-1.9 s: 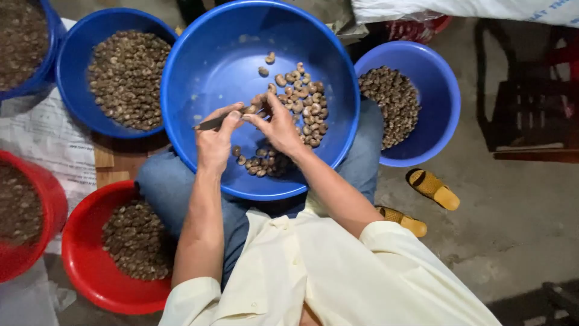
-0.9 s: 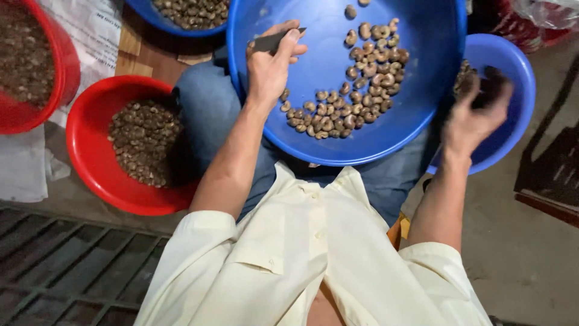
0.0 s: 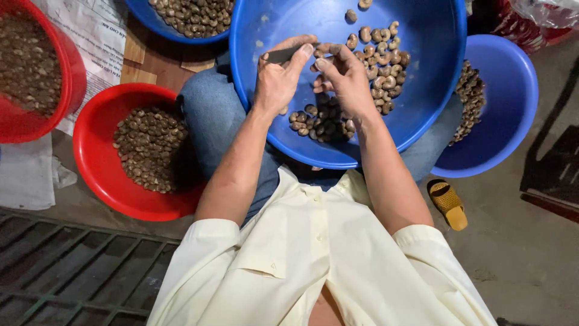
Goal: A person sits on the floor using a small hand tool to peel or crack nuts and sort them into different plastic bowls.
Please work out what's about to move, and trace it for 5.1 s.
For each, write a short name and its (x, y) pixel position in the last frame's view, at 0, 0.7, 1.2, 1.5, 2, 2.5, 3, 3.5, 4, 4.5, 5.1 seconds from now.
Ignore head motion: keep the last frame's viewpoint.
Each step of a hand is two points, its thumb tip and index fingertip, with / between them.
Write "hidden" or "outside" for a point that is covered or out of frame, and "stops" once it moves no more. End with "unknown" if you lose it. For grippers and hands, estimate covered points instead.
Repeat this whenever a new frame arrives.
small dark knife: (284, 54) (287, 58) (286, 55) (292, 60) (282, 54) (282, 51) (287, 55) (290, 60) (292, 61) (294, 63) (287, 53)
left hand: (308, 51)/(313, 41) (312, 56)/(317, 45) (311, 53)/(315, 44) (316, 61)/(321, 50) (308, 49)/(311, 43) (305, 48)/(306, 39) (308, 53)/(311, 42) (315, 60)/(320, 50) (318, 60)/(324, 50) (320, 65)/(325, 52) (310, 48)/(312, 40)
right hand: (321, 62)/(319, 50) (320, 65)/(321, 45) (326, 62)/(322, 45) (320, 66)/(327, 44) (396, 60)/(409, 41) (381, 74)/(391, 54) (322, 95)/(327, 85) (331, 61)/(332, 50) (334, 62)/(338, 50) (338, 62)/(328, 52) (453, 62)/(456, 54)

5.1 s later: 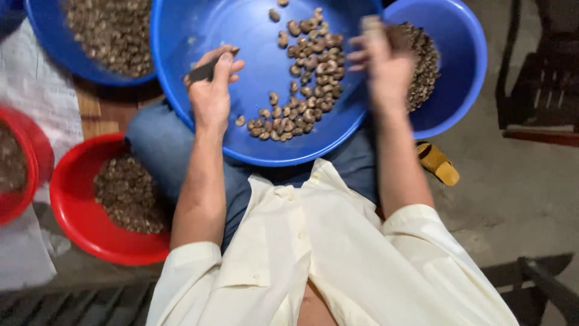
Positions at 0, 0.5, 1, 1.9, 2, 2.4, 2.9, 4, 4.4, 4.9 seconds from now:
small dark knife: (208, 69) (207, 70) (214, 72) (212, 78) (218, 79) (224, 80) (207, 75) (213, 80) (211, 81) (207, 81)
brown cashew nut: hidden hidden (258, 76) (252, 62) (253, 62) (256, 66) hidden hidden hidden hidden
left hand: (228, 57)/(229, 49) (225, 60)/(226, 50) (233, 64)/(237, 55) (238, 69)/(241, 57) (243, 71)/(247, 58) (246, 72)/(250, 61) (227, 64)/(230, 55) (233, 73)/(238, 62) (235, 71)/(239, 61) (232, 71)/(235, 59)
right hand: (368, 32)/(372, 23) (285, 93)/(284, 78) (259, 84)/(256, 73) (261, 63)/(248, 54) (261, 66)/(253, 52) (254, 76)/(257, 58) (385, 47)/(398, 27) (250, 73)/(242, 67) (253, 69)/(249, 60) (252, 72)/(250, 62)

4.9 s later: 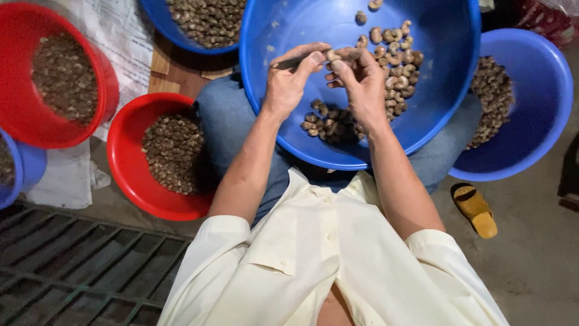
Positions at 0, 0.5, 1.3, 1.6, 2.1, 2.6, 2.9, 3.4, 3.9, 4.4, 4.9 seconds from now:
brown cashew nut: hidden hidden hidden hidden hidden (333, 55) (332, 54) (364, 47) hidden hidden hidden
right hand: (336, 64)/(336, 55) (340, 64)/(342, 53) (441, 56)/(442, 49) (466, 73)/(475, 69) (321, 101)/(319, 93) (336, 62)/(335, 50) (339, 62)/(337, 51) (367, 57)/(369, 46) (474, 84)/(482, 73) (309, 125)/(297, 116) (340, 68)/(334, 59)

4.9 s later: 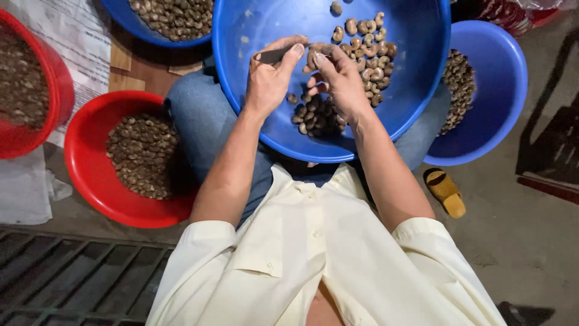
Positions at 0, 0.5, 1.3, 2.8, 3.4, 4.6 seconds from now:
right hand: (318, 58)/(311, 48) (311, 67)/(310, 39) (309, 68)/(312, 43) (421, 74)/(426, 57) (296, 88)/(297, 79) (299, 67)/(304, 50)

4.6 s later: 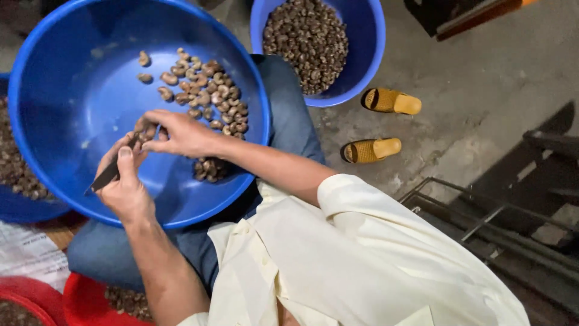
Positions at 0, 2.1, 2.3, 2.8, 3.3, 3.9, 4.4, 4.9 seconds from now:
small dark knife: (111, 169) (131, 140) (92, 140) (98, 155) (102, 154) (95, 157) (106, 151) (113, 148)
left hand: (125, 150)/(124, 142) (138, 126)/(140, 123) (104, 117)/(105, 115) (111, 134)/(115, 126) (118, 136)/(117, 124) (116, 135)/(118, 123) (124, 134)/(124, 124) (128, 132)/(128, 121)
right hand: (148, 147)/(142, 131) (175, 159)/(178, 160) (166, 138)/(164, 130) (142, 127)/(134, 112) (135, 133)/(128, 112) (132, 127)/(121, 112) (139, 127)/(131, 110) (143, 132)/(133, 114)

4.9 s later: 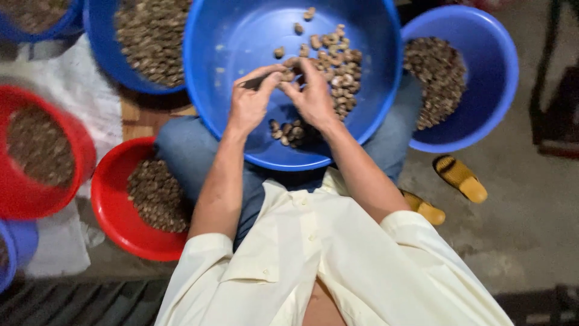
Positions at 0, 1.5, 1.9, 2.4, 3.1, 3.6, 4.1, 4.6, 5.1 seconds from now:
small dark knife: (255, 82) (237, 75) (243, 79) (246, 81) (246, 81) (244, 80) (242, 79) (234, 77) (233, 76)
brown cashew nut: hidden (274, 77) (276, 70) (279, 76) (277, 71) (276, 70) (285, 67) hidden hidden
left hand: (277, 78)/(280, 69) (259, 67)/(264, 62) (265, 72)/(269, 65) (269, 76)/(274, 67) (272, 73)/(276, 66) (266, 72)/(270, 67) (263, 68)/(266, 65) (251, 67)/(254, 59) (249, 69)/(249, 59)
right hand: (280, 84)/(285, 66) (279, 82)/(272, 71) (274, 78)/(271, 61) (281, 76)/(271, 65) (284, 71)/(275, 70) (285, 72)/(276, 66) (289, 68)/(286, 57) (431, 64)/(444, 53) (282, 67)/(270, 49)

